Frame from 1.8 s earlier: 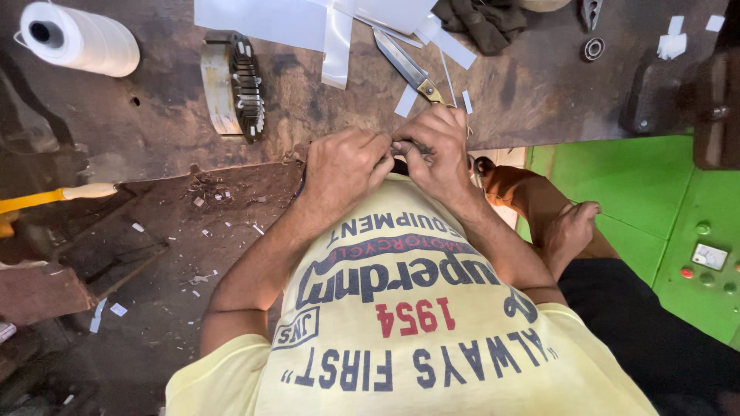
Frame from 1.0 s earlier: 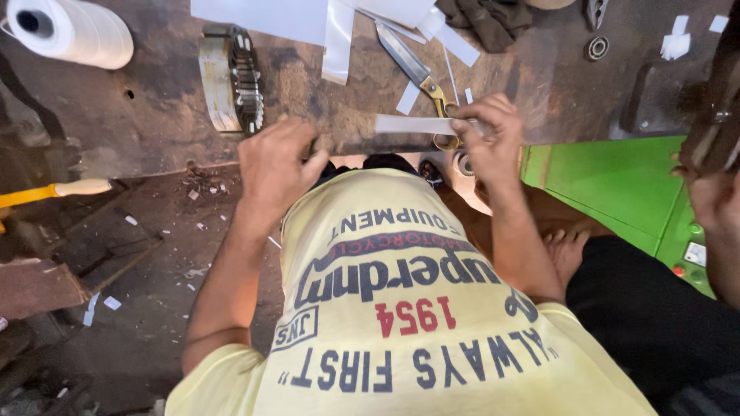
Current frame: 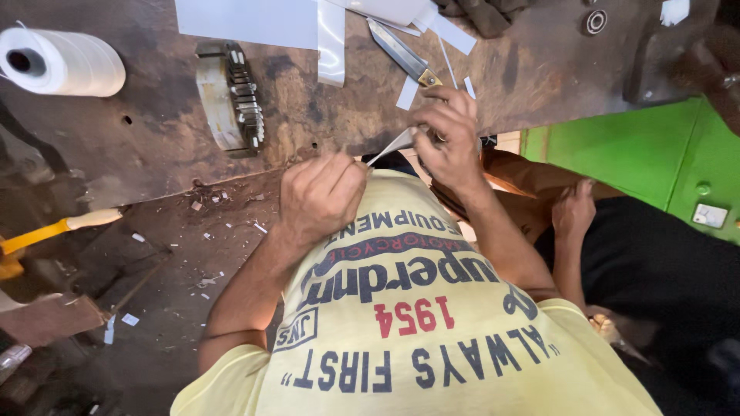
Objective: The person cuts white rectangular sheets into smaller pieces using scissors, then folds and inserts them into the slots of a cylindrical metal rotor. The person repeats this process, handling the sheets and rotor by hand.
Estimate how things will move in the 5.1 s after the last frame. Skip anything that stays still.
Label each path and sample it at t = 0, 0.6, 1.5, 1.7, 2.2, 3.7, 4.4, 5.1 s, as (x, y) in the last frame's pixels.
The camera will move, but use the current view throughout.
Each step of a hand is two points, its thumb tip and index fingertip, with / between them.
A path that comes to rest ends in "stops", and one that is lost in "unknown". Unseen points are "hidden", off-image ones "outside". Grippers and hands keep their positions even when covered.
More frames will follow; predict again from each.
gold-handled scissors: (423, 74) (423, 74) (423, 74) (423, 74) (423, 74) (420, 142) (349, 178) (355, 173)
white insulation strip: (391, 147) (408, 117) (319, 111) (319, 111) (325, 131) (325, 125) (327, 115) (332, 116)
small white template piece: hidden hidden (333, 192) (335, 187) (327, 162) (318, 147) (316, 139) (309, 130)
left hand: (365, 169)/(354, 175) (362, 132)/(355, 96) (314, 193)/(318, 183) (327, 188)/(323, 179) (323, 164)/(319, 165) (315, 155)/(303, 147) (312, 149)/(299, 140) (305, 142)/(286, 130)
right hand: (415, 132)/(416, 123) (404, 119)/(404, 108) (347, 182)/(335, 180) (354, 149)/(337, 140) (359, 170)/(337, 136) (461, 159)/(458, 173) (387, 195)/(395, 206) (381, 199)/(399, 204)

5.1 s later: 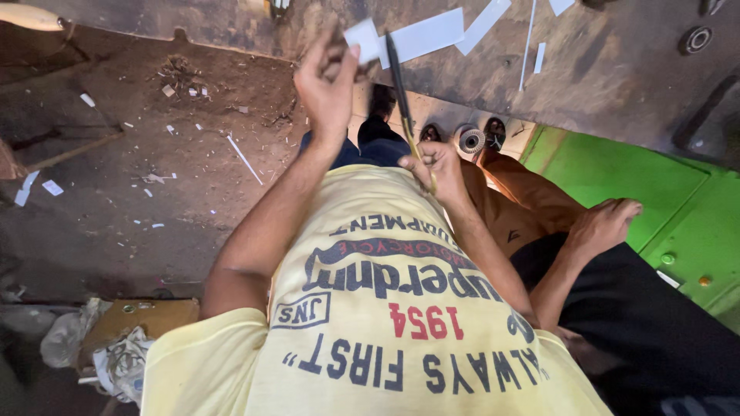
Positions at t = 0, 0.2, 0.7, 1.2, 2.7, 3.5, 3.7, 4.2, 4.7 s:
gold-handled scissors: (407, 121) (429, 117) (417, 129) (417, 125) (398, 121) (408, 121) (427, 115) (416, 126) (415, 125)
white insulation strip: (423, 37) (423, 37) (423, 37) (381, 55) (383, 39) (376, 44) (376, 44) (376, 44) (361, 64)
small white template piece: (362, 42) (356, 19) (352, 98) hidden (362, 60) (351, 18) (352, 14) (351, 99) (363, 75)
small white cut piece: (365, 37) outside stops
left hand: (352, 53)/(336, 27) (343, 15)/outside (340, 103)/(343, 94) (358, 118)/(363, 109) (357, 69)/(345, 52) (342, 33)/(330, 5) (342, 14)/outside (343, 100)/(345, 92) (357, 82)/(345, 65)
right hand: (401, 158)/(416, 171) (420, 152)/(428, 167) (418, 167)/(432, 180) (427, 167)/(436, 183) (412, 161)/(414, 172) (409, 157)/(427, 172) (426, 152)/(433, 165) (425, 163)/(437, 175) (425, 164)/(440, 177)

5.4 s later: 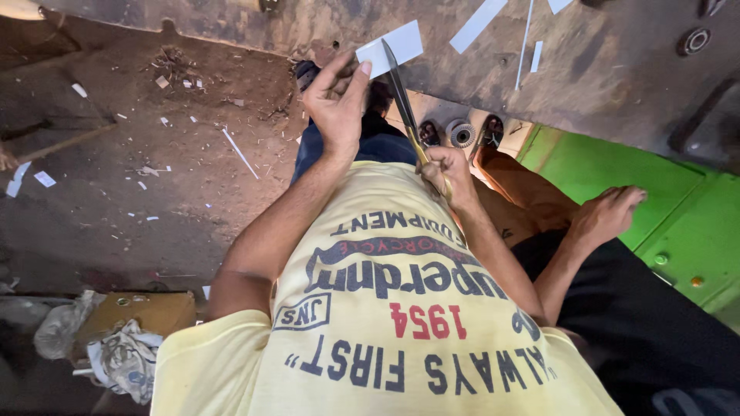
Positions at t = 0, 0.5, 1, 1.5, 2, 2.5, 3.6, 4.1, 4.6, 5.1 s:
gold-handled scissors: (410, 127) (405, 124) (436, 120) (421, 144) (423, 140) (420, 145) (470, 122) (531, 58) stops
slotted cylindrical metal rotor: (259, 5) (259, 5) (259, 5) (259, 5) (259, 5) (259, 5) (259, 5) (259, 5) outside outside
white insulation strip: (390, 50) (388, 51) (394, 68) (394, 68) (372, 80) (375, 68) (359, 18) (359, 18) (359, 18) (377, 19)
small white template piece: (371, 59) (369, 60) (380, 35) (367, 105) (371, 84) (371, 73) (354, 37) (296, 55) outside outside
left hand: (364, 67)/(352, 49) (363, 70)/(352, 55) (366, 36)/(370, 26) (356, 105)/(357, 96) (369, 92)/(356, 72) (366, 82)/(352, 63) (345, 51)/(334, 23) (289, 74)/(293, 61) outside (306, 27)/outside
right hand: (423, 164)/(421, 175) (405, 166)/(417, 174) (433, 160)/(442, 176) (426, 178)/(434, 189) (431, 179)/(438, 191) (441, 190)/(435, 192) (447, 141)/(456, 146) (388, 97)/(394, 65) (384, 64)/(376, 35) (390, 48)/(386, 15)

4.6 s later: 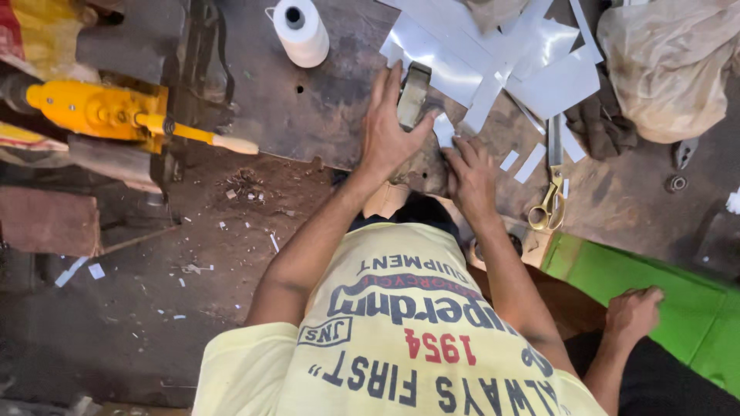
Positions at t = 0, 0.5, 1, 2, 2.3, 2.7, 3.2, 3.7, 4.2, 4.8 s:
slotted cylindrical metal rotor: (412, 96) (392, 121) (387, 126) (386, 123) (376, 125) (384, 127) (382, 114) (398, 126) (407, 108) (402, 120)
white insulation strip: (445, 135) (456, 132) (457, 132) (417, 127) (418, 133) (424, 142) (434, 133) (470, 126) (451, 134) (431, 128)
small white template piece: (393, 54) (379, 83) (364, 86) (365, 83) (351, 88) (354, 94) (346, 94) (381, 89) (378, 64) (378, 77)
left hand: (432, 111)/(392, 57) (409, 137)/(378, 94) (393, 131)/(362, 91) (389, 125)/(364, 95) (370, 122)/(356, 93) (376, 124)/(357, 97) (388, 133)/(352, 104) (410, 146)/(379, 94) (413, 123)/(375, 80) (398, 123)/(375, 88)
right hand: (450, 163)/(446, 144) (456, 152)/(455, 132) (459, 140)/(449, 128) (419, 139)/(420, 136) (419, 141)/(420, 140) (427, 149)/(427, 148) (435, 142)/(438, 140) (465, 140)/(468, 139) (446, 147)/(447, 146) (429, 139)/(433, 137)

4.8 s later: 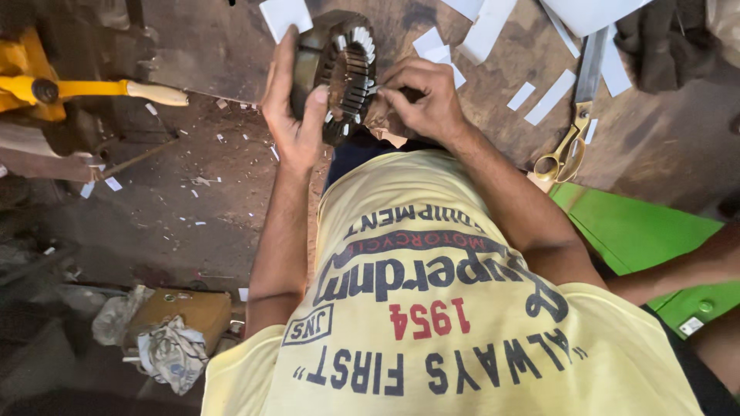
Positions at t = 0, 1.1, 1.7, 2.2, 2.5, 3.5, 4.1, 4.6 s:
slotted cylindrical metal rotor: (335, 76) (336, 84) (343, 81) (400, 107) (433, 100) (382, 84) (368, 77) (377, 79)
small white template piece: (286, 16) hidden (321, 39) (304, 52) (318, 64) (349, 13) (328, 13) hidden
small white cut piece: (437, 55) (437, 55) (437, 55) hidden hidden (470, 86) (411, 94) (417, 91)
left hand: (322, 88)/(286, 32) (333, 85)/(300, 35) (341, 101)/(317, 46) (408, 169)/(302, 67) (416, 182)/(318, 76) (403, 105)/(350, 28) (371, 84)/(332, 19) (383, 81)/(339, 22)
right hand: (385, 91)/(389, 89) (377, 96)/(386, 77) (387, 100)/(386, 82) (399, 102)/(401, 78) (402, 116)/(402, 96) (467, 94)/(472, 70) (415, 114)/(417, 95) (425, 97)/(426, 96)

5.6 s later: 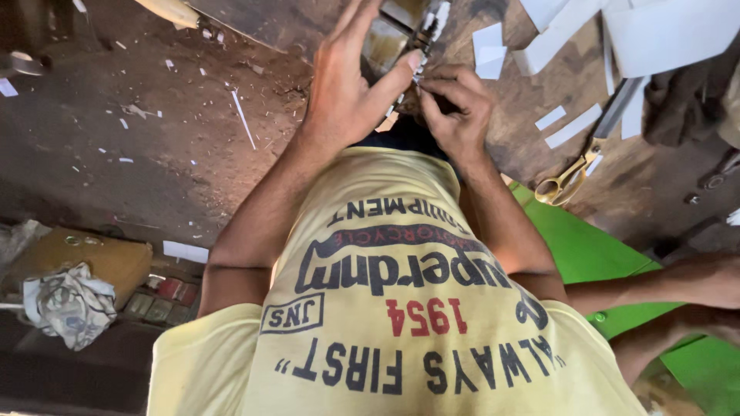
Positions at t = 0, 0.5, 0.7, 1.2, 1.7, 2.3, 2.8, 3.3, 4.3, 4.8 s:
slotted cylindrical metal rotor: (402, 44) (406, 36) (405, 43) (397, 55) (396, 58) (394, 58) (391, 65) (388, 71) (412, 62) (429, 96)
small white template piece: hidden hidden hidden outside outside outside outside outside outside (381, 34)
small white cut piece: (490, 62) (490, 62) (490, 62) (477, 63) (446, 85) (416, 90) (417, 95) (415, 102) hidden hidden
left hand: (410, 60)/outside (417, 66)/outside (409, 71)/outside (396, 59)/outside (394, 60)/outside (389, 65)/outside (380, 59)/outside (381, 63)/outside (391, 95)/(381, 22) (429, 144)/(373, 46)
right hand: (424, 93)/(428, 86) (425, 81)/(453, 65) (429, 78)/(455, 66) (464, 71)/(483, 47) (438, 89)/(444, 74) (420, 95)/(420, 90) (423, 90)/(427, 97) (420, 106)/(421, 99) (417, 95)/(434, 67) (425, 115)/(420, 85)

